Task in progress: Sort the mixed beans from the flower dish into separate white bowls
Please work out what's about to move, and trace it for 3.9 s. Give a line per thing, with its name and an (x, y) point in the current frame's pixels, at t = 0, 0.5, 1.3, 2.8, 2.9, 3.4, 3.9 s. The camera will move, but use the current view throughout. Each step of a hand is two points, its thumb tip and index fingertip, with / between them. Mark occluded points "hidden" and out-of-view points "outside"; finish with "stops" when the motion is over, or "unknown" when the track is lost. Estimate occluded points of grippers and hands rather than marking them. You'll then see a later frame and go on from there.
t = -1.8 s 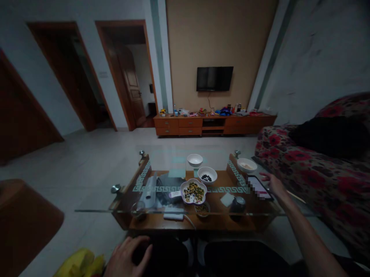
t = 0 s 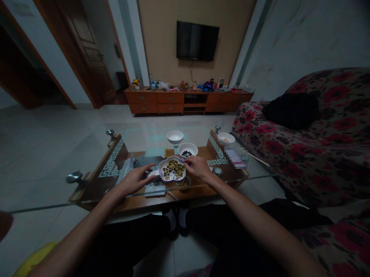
purple tweezers: (182, 160) (179, 160) (181, 161) hidden hidden (233, 149) (198, 152)
left hand: (155, 176)/(155, 166) (156, 177)/(158, 171) (156, 177)/(154, 180) (156, 177)/(155, 179) (156, 177)/(155, 179) (156, 177)/(156, 176) (153, 175)/(152, 166)
right hand: (185, 163)/(183, 163) (183, 164)/(182, 166) (183, 164)/(182, 166) (229, 155)/(239, 157) (227, 156)/(239, 156) (235, 151)/(240, 155) (200, 154)/(196, 153)

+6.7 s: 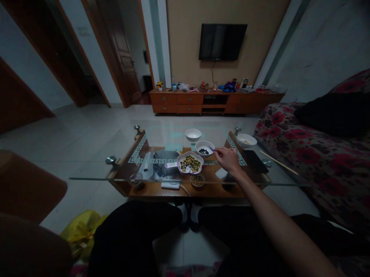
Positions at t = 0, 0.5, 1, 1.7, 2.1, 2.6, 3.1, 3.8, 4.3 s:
purple tweezers: (214, 151) (217, 152) (224, 147) (224, 153) (223, 152) (196, 160) (190, 166) stops
right hand: (215, 152)/(213, 152) (218, 153)/(216, 153) (222, 149)/(221, 150) (223, 149)/(222, 152) (223, 149)/(221, 152) (197, 161)/(195, 161) (191, 166)/(190, 168) stops

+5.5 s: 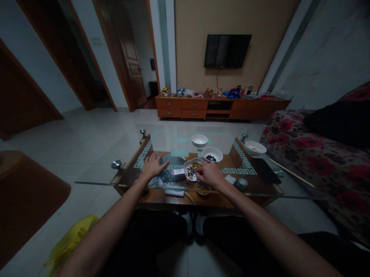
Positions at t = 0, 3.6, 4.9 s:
purple tweezers: (195, 172) (244, 157) (217, 166)
left hand: (168, 162)/(162, 154) (122, 152)/(116, 149) (152, 154)/(150, 150)
right hand: (198, 172)/(199, 176) (248, 153)/(249, 157) (220, 161)/(218, 164)

